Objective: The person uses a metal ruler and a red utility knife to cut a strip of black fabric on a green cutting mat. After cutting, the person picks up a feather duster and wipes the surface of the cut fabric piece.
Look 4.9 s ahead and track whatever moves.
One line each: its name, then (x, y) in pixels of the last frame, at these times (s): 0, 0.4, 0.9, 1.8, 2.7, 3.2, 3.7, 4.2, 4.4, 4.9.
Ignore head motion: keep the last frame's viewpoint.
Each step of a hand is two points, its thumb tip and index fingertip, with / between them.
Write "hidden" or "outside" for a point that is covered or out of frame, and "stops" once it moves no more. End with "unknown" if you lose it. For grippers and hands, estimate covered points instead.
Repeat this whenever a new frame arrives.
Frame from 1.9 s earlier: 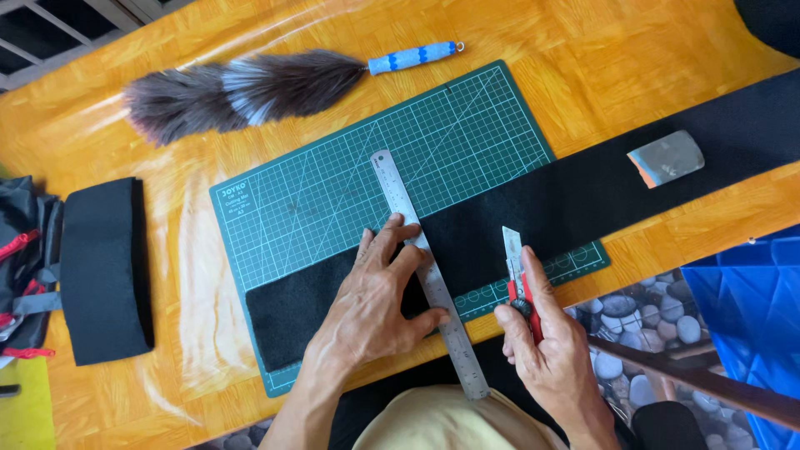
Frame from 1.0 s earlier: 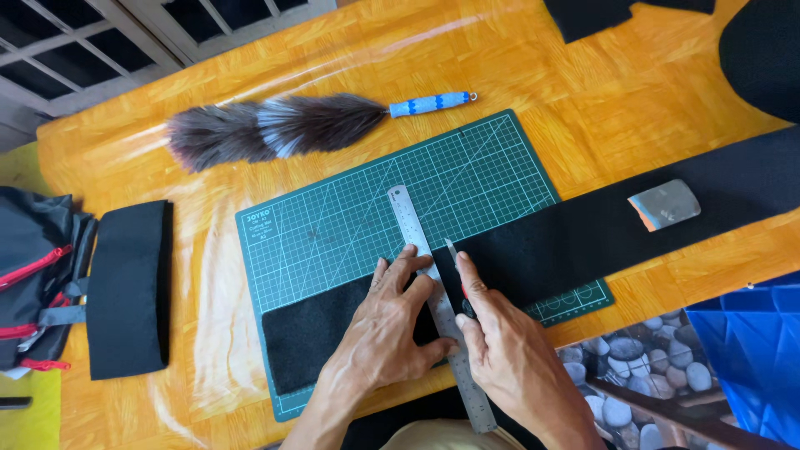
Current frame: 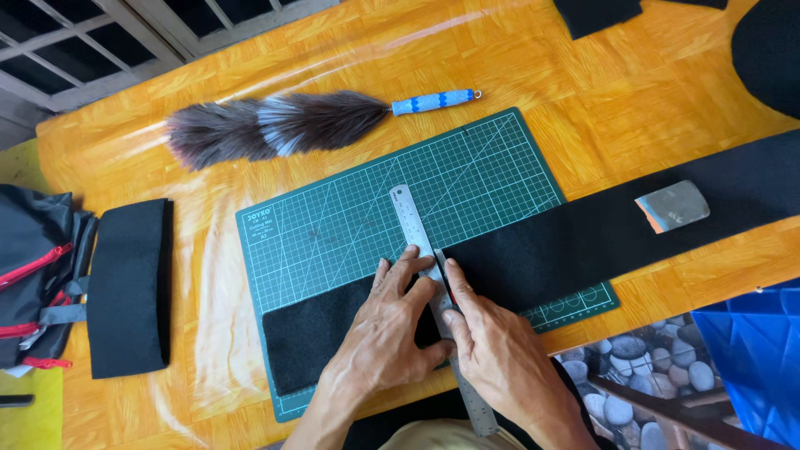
right hand: (448, 317)/(447, 260) (444, 320)/(446, 262) (437, 319)/(441, 264) (439, 317)/(440, 261) (436, 318)/(441, 262) (437, 317)/(441, 262) (441, 320)/(441, 264) (446, 338)/(443, 277) stops

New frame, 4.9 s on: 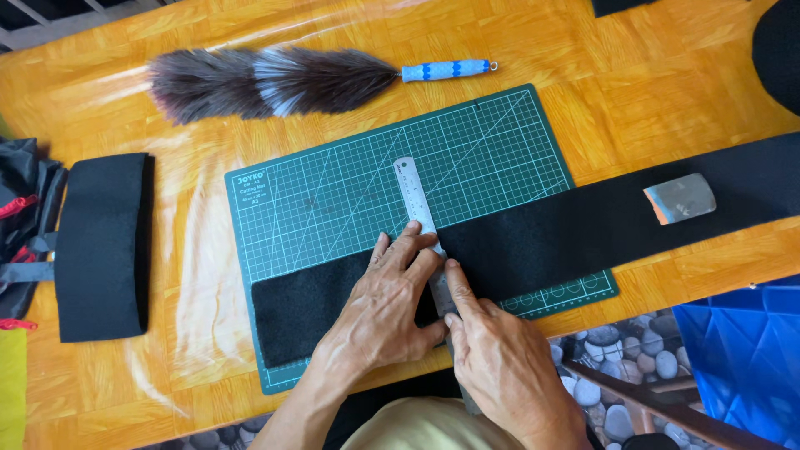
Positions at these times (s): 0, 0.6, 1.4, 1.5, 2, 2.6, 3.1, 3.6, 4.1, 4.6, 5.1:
red utility knife: hidden hidden hidden hidden hidden hidden (513, 371) (512, 275) (515, 276) (516, 289) (522, 316)
right hand: (449, 321)/(451, 260) (454, 338)/(456, 276) (467, 364)/(464, 298) (467, 364)/(464, 299) (467, 374)/(466, 306) (471, 387)/(470, 318) (494, 400)/(518, 310) (493, 302)/(516, 269) (493, 303)/(515, 269) (482, 321)/(519, 257) (481, 351)/(530, 287)

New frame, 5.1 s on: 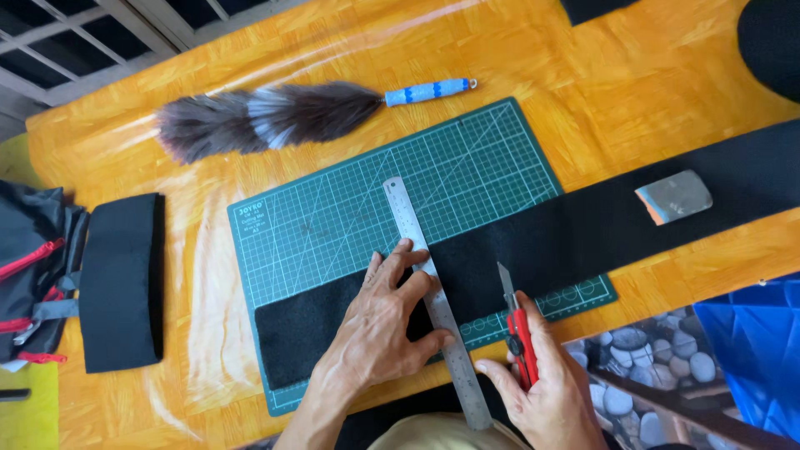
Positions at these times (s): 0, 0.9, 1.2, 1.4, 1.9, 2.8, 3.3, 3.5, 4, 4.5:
red utility knife: (518, 328) (514, 330) (513, 329) (512, 328) (477, 313) stops
left hand: (445, 342)/(436, 293) (443, 339)/(435, 289) (446, 338)/(437, 288) (445, 339)/(436, 289) (444, 341)/(436, 289) (445, 342)/(436, 278) (453, 346)/(427, 260) (454, 348)/(427, 264) (452, 344)/(426, 271) (449, 352)/(432, 284)
right hand: (479, 365)/(524, 297) (464, 382)/(518, 298) (464, 379)/(517, 299) (463, 379)/(516, 299) (454, 358)/(483, 332) (456, 353)/(490, 332) (455, 354)/(492, 335) (455, 354)/(490, 332) (455, 354)/(488, 331) (459, 355)/(488, 325)

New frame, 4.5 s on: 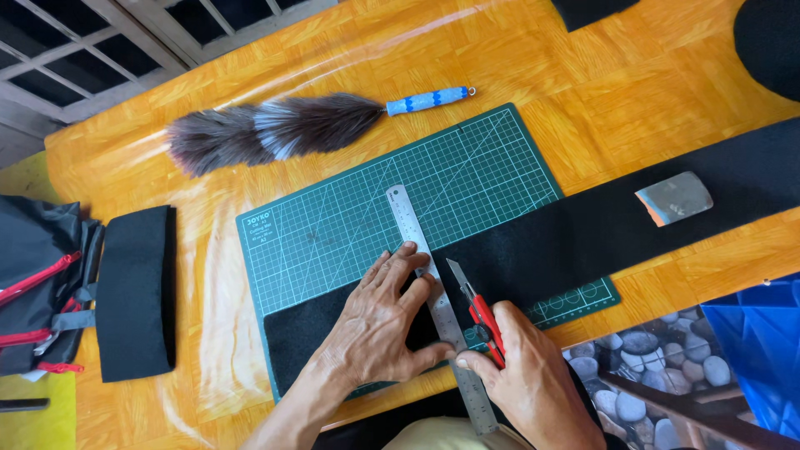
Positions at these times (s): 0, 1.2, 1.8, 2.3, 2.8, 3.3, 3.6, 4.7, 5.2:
red utility knife: (480, 312) (479, 312) (481, 312) (480, 311) (514, 317) (497, 324) stops
right hand: (463, 359)/(491, 329) (462, 361)/(491, 329) (461, 360)/(491, 334) (461, 361)/(492, 337) (480, 359)/(506, 336) (471, 367)/(498, 332) stops

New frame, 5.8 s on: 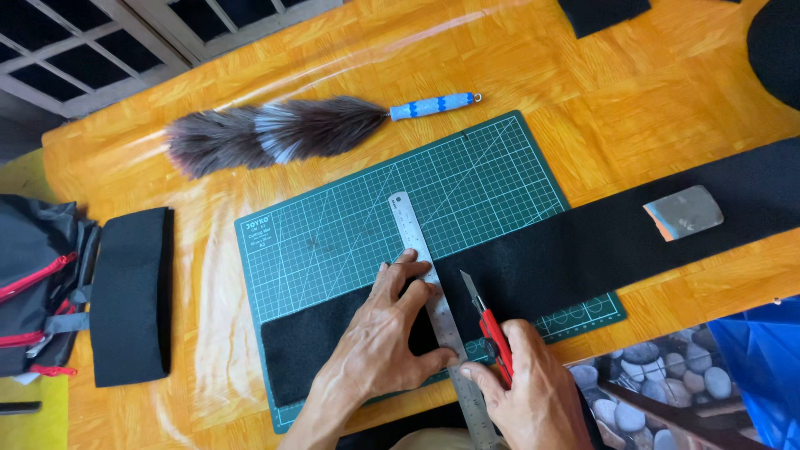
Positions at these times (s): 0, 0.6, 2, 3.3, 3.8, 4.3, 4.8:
red utility knife: (489, 325) (489, 325) (490, 327) (490, 326) (488, 327) (512, 323) (462, 311)
right hand: (465, 368)/(497, 346) (464, 369)/(497, 348) (463, 369)/(498, 346) (461, 371)/(497, 346) (460, 369)/(493, 342) (507, 358)/(518, 298) (465, 344)/(463, 284)

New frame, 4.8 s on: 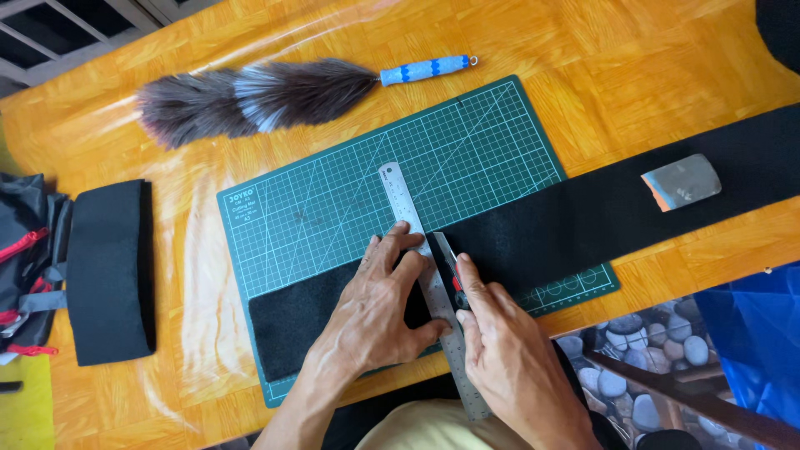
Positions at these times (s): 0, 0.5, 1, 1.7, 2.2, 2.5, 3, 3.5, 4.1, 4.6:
red utility knife: (458, 283) (439, 265) (438, 267) (437, 267) (435, 264) (438, 266) (443, 278) (449, 293) (460, 312) (477, 342)
right hand: (461, 315)/(459, 254) (447, 315)/(444, 252) (462, 333)/(449, 265) (445, 310)/(442, 247) (445, 317)/(444, 253) (454, 328)/(448, 264) (466, 349)/(452, 279) (482, 371)/(461, 295) (490, 397)/(469, 317) (497, 407)/(487, 335)

